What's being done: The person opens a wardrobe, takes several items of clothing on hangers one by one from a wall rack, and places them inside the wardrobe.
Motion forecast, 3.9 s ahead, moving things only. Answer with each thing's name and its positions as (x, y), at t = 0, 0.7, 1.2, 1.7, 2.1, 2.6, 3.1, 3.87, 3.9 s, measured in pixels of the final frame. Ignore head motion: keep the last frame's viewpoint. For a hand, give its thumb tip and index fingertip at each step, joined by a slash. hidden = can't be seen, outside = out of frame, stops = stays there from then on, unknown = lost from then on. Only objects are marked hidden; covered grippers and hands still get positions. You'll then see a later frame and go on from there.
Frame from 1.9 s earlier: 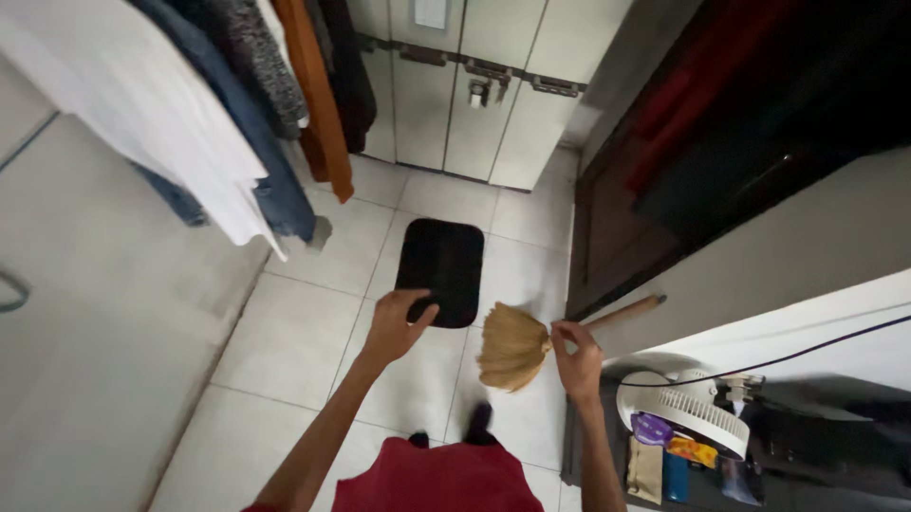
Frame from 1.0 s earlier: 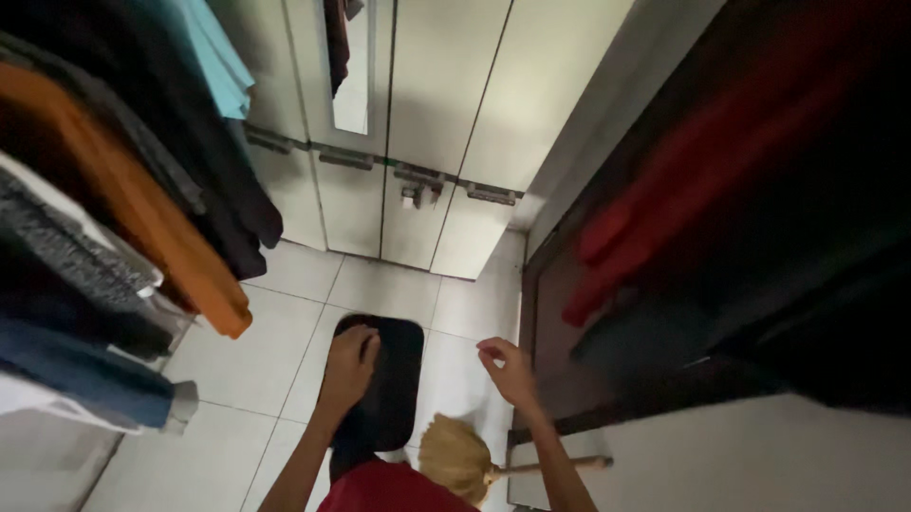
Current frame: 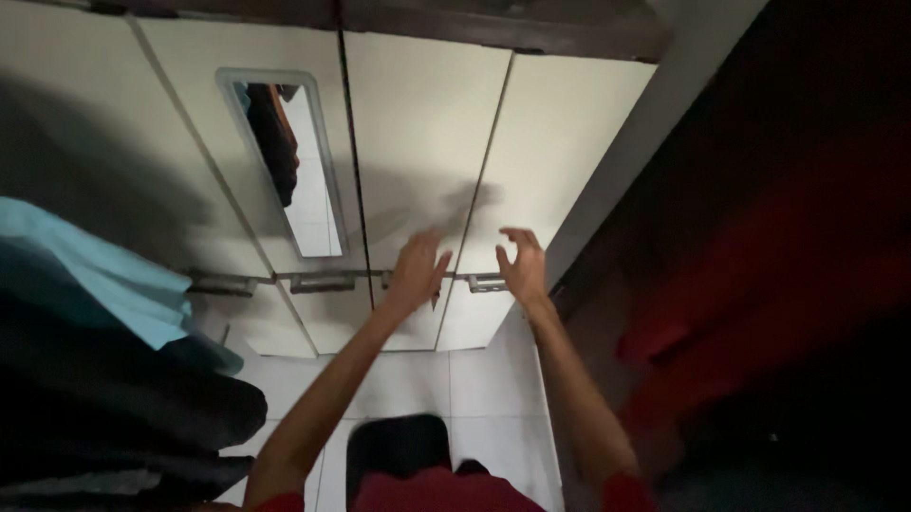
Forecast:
cream wardrobe door with lock: (416, 192) (416, 192) (416, 192) (423, 206) (425, 207) (418, 208) (409, 210) (406, 196) (407, 195)
plain cream wardrobe door: (530, 192) (530, 192) (530, 192) (536, 212) (544, 218) (573, 230) (572, 213) (601, 203) (602, 202)
left hand: (446, 254)/(439, 235) (462, 239)/(457, 226) (460, 274)/(446, 252) (471, 279)/(451, 255) (462, 289)/(448, 262) (456, 297)/(440, 269) (467, 291)/(463, 267) (464, 280)/(458, 247) (464, 277)/(461, 246)
right hand: (499, 247)/(503, 230) (498, 233)/(500, 222) (492, 266)/(493, 240) (501, 287)/(499, 256) (508, 298)/(506, 269) (506, 290)/(505, 279) (513, 284)/(513, 279) (592, 247)/(601, 235) (596, 246)/(606, 234)

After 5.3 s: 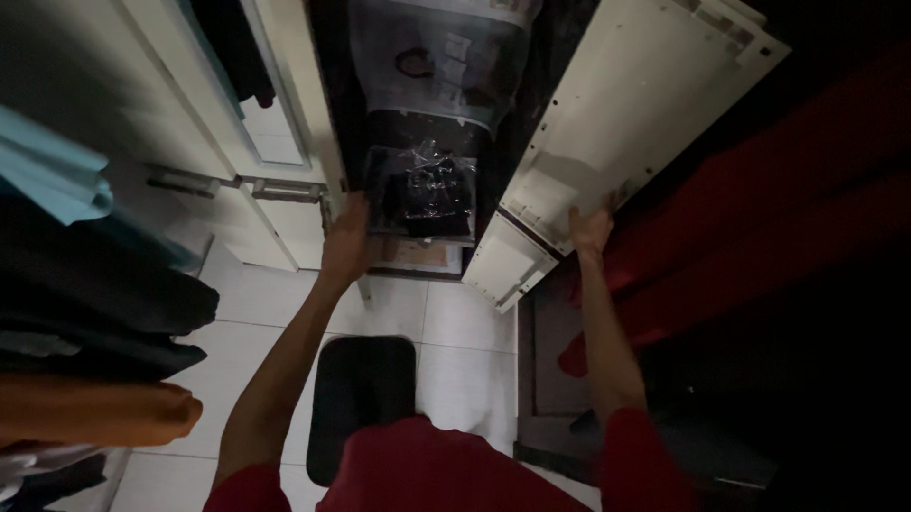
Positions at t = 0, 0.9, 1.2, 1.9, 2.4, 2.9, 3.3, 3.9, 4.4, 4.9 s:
cream wardrobe door with lock: (325, 128) (344, 151) stops
plain cream wardrobe door: (591, 156) (623, 137) stops
white T-shirt on white hanger: hidden outside outside outside outside outside (132, 445) (385, 352) (496, 303) (483, 235)
left hand: (367, 241)/(361, 199) (297, 320)/(286, 316) (59, 462)/(50, 468) outside outside outside outside (250, 382)/(254, 371) (409, 233)/(407, 227) (431, 115)/(430, 110)
right hand: (573, 208)/(609, 191) (303, 296)/(301, 289) (101, 442)/(92, 437) outside outside outside (157, 412)/(172, 397) (468, 355)/(469, 348) (572, 305)/(575, 298) (558, 216)/(558, 216)

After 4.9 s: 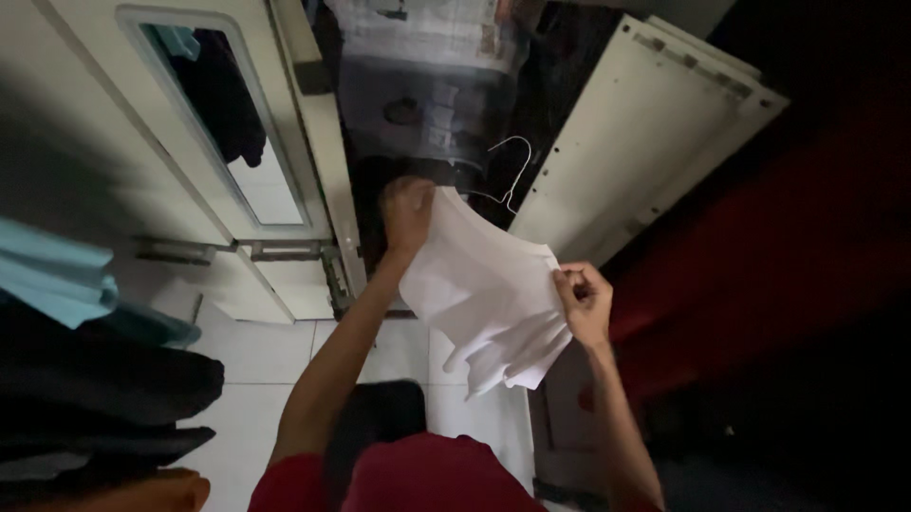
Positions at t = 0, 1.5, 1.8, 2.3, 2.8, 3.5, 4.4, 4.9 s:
white T-shirt on white hanger: (484, 292) (387, 134) (385, 138) (379, 115) (358, 93) (369, 95) (389, 217) hidden
left hand: (430, 190)/(429, 185) (375, 76)/(366, 60) (367, 74)/(358, 60) (359, 107)/(344, 116) (359, 142)/(350, 157) (370, 167)/(347, 159) (186, 484)/(177, 474) outside
right hand: (557, 274)/(558, 274) (364, 36)/(369, 29) (353, 35)/(356, 25) (351, 69)/(352, 57) (367, 112)/(362, 102) (342, 123)/(330, 86) (218, 441)/(232, 435) outside

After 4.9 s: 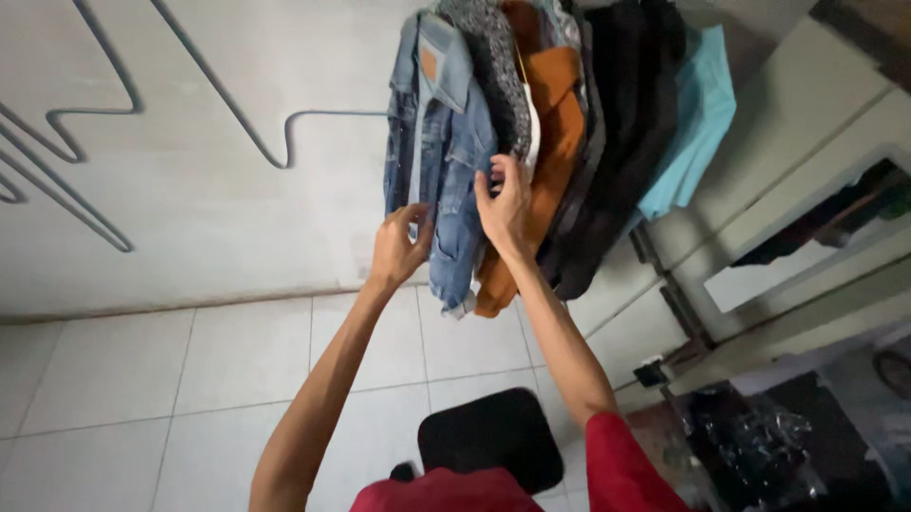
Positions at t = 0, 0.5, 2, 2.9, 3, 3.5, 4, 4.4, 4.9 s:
white T-shirt on yellow hanger: (532, 135) (532, 135) (512, 163) (508, 172) (509, 173) (542, 205) (628, 339) outside outside
black-and-white patterned shirt on hanger: (498, 85) (498, 85) (479, 119) (481, 118) (482, 119) (488, 122) (502, 175) (502, 175) hidden
blue denim jacket on hanger: (441, 164) (420, 161) (421, 177) (423, 187) (423, 188) (425, 177) (473, 200) stops
left hand: (427, 223)/(426, 207) (444, 191)/(443, 158) (486, 157)/(486, 134) (486, 161)/(480, 148) (488, 163)/(481, 149) (496, 171)/(488, 151) (591, 223)/(607, 194) (689, 378)/(690, 375) (841, 490)/(867, 486)
right hand: (480, 174)/(494, 159) (470, 156)/(474, 145) (534, 117)/(537, 126) (523, 113)/(527, 121) (526, 114)/(526, 122) (592, 192)/(595, 198) (766, 364)/(774, 379) outside outside

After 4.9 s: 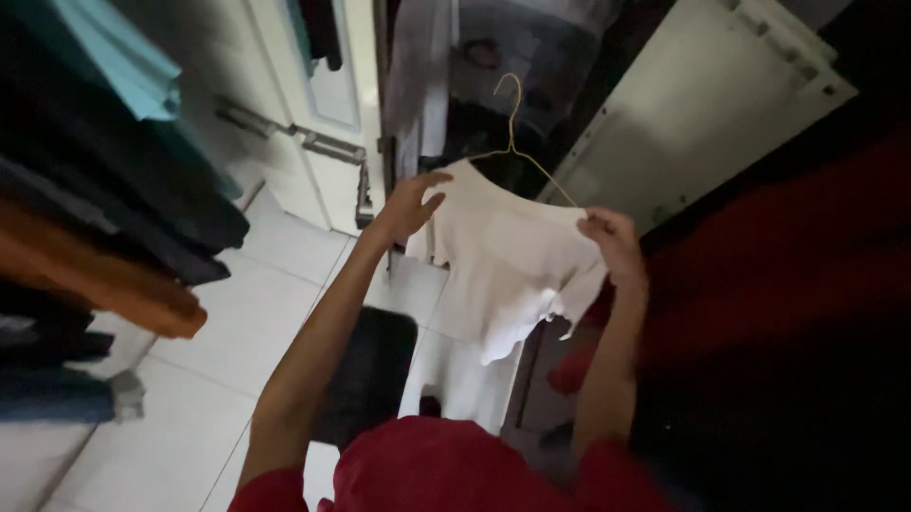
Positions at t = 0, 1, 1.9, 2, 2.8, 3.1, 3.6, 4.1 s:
white T-shirt on yellow hanger: (510, 256) (464, 44) (451, 15) (452, 13) (453, 2) outside outside (435, 19)
left hand: (442, 195)/(449, 177) (469, 54)/(470, 38) outside outside outside outside (435, 35)/(420, 22) (428, 88)/(416, 92)
right hand: (581, 226)/(580, 228) (491, 14)/(493, 25) outside outside outside (434, 4)/outside (430, 39)/outside (410, 92)/(411, 90)

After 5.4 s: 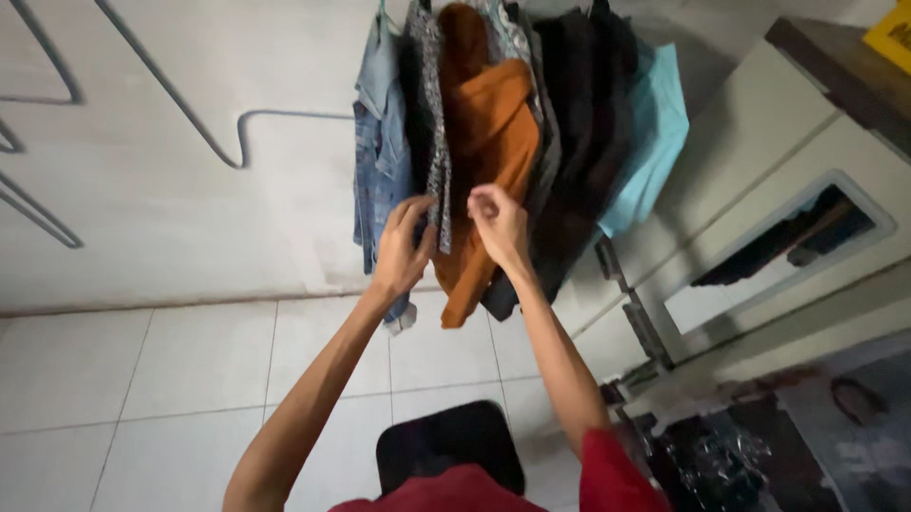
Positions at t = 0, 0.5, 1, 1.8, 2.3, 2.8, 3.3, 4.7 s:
black-and-white patterned shirt on hanger: (431, 135) (427, 127) (444, 133) (532, 243) (674, 453) outside outside outside
blue denim jacket on hanger: (382, 164) (379, 169) (387, 170) (404, 152) (404, 152) (404, 152) hidden hidden
left hand: (431, 225)/(432, 200) (408, 171)/(415, 141) (415, 171)/(421, 136) (481, 180)/(473, 146) (626, 353)/(633, 353) (785, 464)/(804, 459) outside outside
right hand: (471, 200)/(475, 193) (429, 130)/(441, 126) (461, 89)/(466, 86) (601, 228)/(607, 225) (769, 476)/(767, 464) outside outside outside

